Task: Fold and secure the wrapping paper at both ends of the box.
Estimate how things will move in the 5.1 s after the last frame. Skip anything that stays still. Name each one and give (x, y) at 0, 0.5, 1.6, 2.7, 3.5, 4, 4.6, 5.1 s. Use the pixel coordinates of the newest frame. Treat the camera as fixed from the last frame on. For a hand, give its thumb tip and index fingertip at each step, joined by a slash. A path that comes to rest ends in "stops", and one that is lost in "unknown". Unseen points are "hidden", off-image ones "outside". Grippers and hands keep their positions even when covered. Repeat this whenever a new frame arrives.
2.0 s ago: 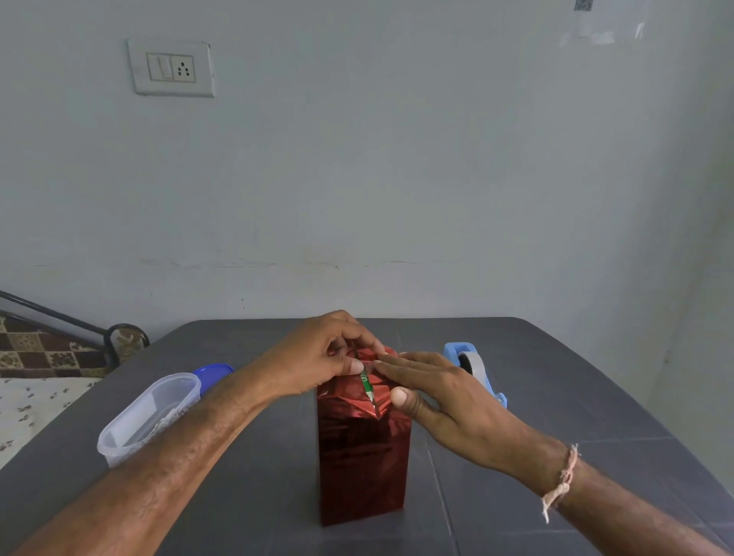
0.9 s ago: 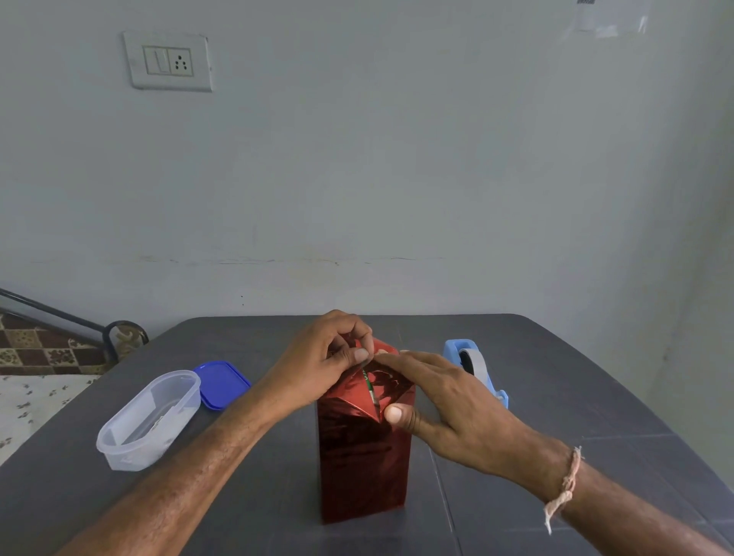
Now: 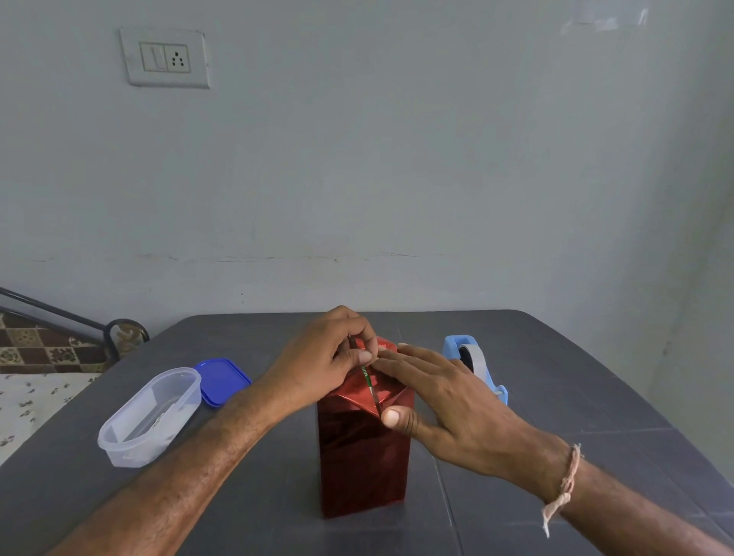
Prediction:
left hand: (372, 356)/(374, 356) (375, 358)/(377, 358) (382, 359)/(369, 335) (353, 357)/(363, 338) (352, 410)/(332, 375) (344, 379)/(327, 383) (341, 364)/(331, 346) (342, 371)/(348, 358)
right hand: (381, 407)/(371, 355) (384, 404)/(387, 325) (395, 388)/(389, 324) (378, 406)/(381, 345) (385, 394)/(385, 350) (394, 367)/(402, 368) (386, 348)/(387, 357) (373, 350)/(383, 352)

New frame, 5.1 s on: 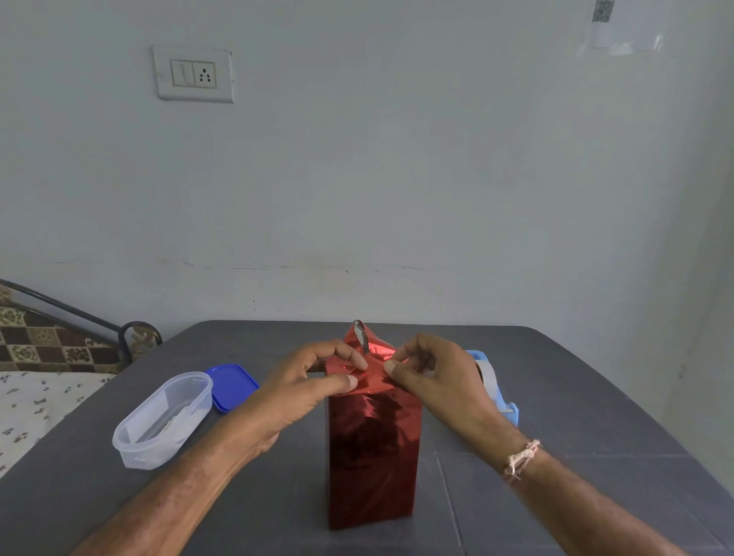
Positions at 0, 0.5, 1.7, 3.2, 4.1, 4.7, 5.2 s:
left hand: (356, 381)/(362, 370) (382, 358)/(351, 329) (373, 358)/(366, 366) stops
right hand: (387, 363)/(396, 365) (386, 361)/(394, 357) (499, 378)/(500, 386) (498, 405)/(503, 414) (509, 422)/(504, 433) (499, 417)/(493, 434) (376, 343)/(405, 350)

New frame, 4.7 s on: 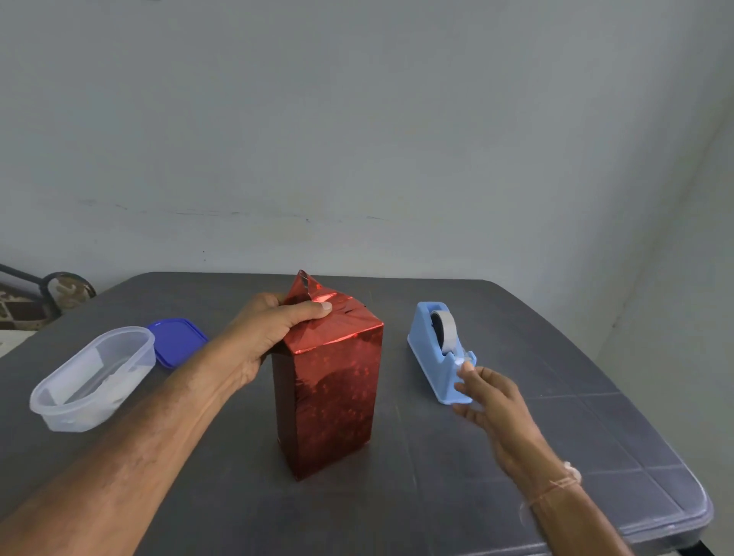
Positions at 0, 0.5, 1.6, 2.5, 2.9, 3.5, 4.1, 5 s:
left hand: (333, 311)/(324, 316) (329, 308)/(323, 311) (328, 305)/(325, 309) (316, 295)/(313, 297) (316, 294)/(312, 295) (316, 293)/(311, 294) (318, 294)/(309, 300) (322, 298)/(307, 300)
right hand: (457, 364)/(450, 380) (332, 290)/(365, 298) (332, 306)/(365, 310) (391, 299)/(390, 308) (462, 342)/(466, 356) (457, 349)/(457, 354) (460, 363)/(457, 378) (456, 364)/(448, 377)

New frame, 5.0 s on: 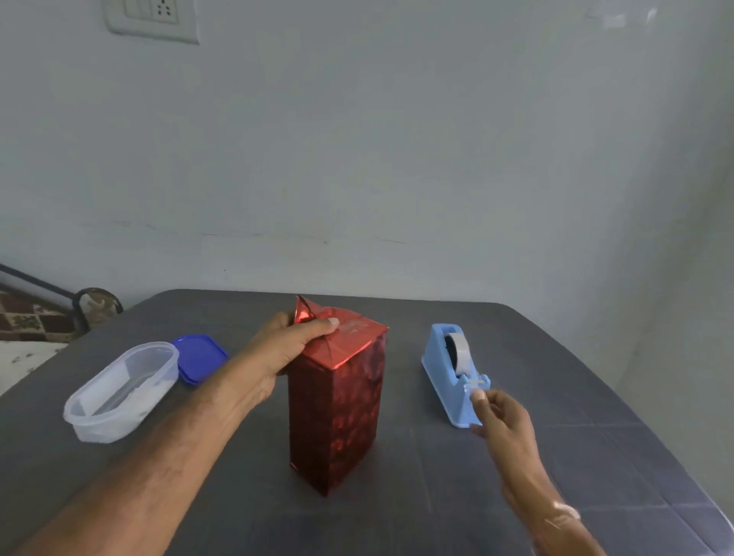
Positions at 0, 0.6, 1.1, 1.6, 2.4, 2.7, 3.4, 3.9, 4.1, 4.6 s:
box wrapped in shiny red paper: (336, 398) (328, 402) (328, 403) (331, 403) (329, 401) (337, 398) (349, 392) (351, 393) (349, 392) (347, 403)
left hand: (341, 320)/(327, 321) (336, 318)/(330, 323) (338, 322)/(334, 323) (334, 324)/(337, 321) (338, 319)/(333, 319) (340, 330)/(339, 329) (355, 333)/(346, 338) (356, 314)/(351, 331) (340, 330)/(339, 300) (341, 376)/(334, 326)
right hand: (471, 389)/(464, 401) (320, 324)/(343, 336) (355, 333)/(373, 328) (367, 348)/(393, 338) (321, 344)/(347, 331) (339, 329)/(349, 302) (334, 289)/(337, 299) (330, 291)/(337, 296) (328, 288)/(336, 294) (336, 297)/(345, 302)

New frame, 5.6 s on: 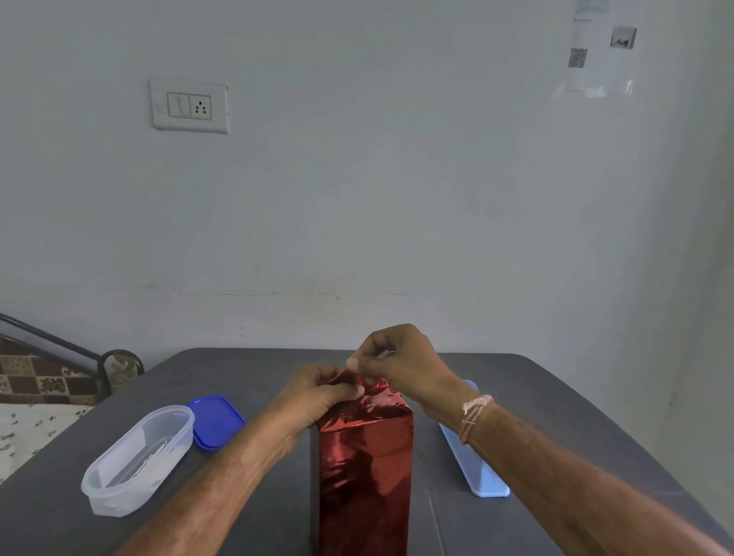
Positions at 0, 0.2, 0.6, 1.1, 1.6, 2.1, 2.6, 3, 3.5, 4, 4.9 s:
box wrapped in shiny red paper: (362, 468) (363, 472) (364, 476) (361, 481) (356, 489) (357, 493) (347, 489) (345, 481) (351, 476) stops
left hand: (362, 392)/(365, 387) (363, 392)/(366, 390) (363, 413)/(359, 378) (353, 446)/(347, 390) (352, 451)/(350, 401) (358, 453)/(350, 402) (362, 448)/(342, 408) (335, 394)/(336, 409) (354, 402)/(351, 384) stops
right hand: (352, 362)/(358, 368) (350, 364)/(357, 369) (352, 365)/(357, 369) (351, 370)/(361, 375) (352, 413)/(361, 413) (355, 416)/(362, 421) (366, 425)/(358, 413) (359, 393)/(375, 421) (356, 390)/(369, 410) (366, 398)/(370, 401) (485, 431)/(494, 437)

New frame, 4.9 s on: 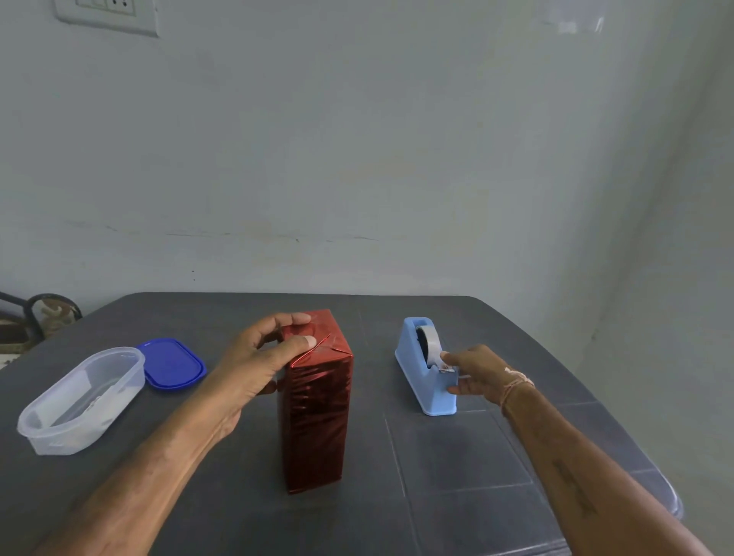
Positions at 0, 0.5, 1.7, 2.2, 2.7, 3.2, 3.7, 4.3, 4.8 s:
right hand: (439, 360)/(447, 366) (443, 365)/(443, 372) (448, 399)/(444, 408) (331, 296)/(339, 319) (301, 320)/(328, 323) (336, 321)/(357, 312) (326, 331)/(335, 351) (321, 322)/(326, 347) (316, 325)/(320, 341)

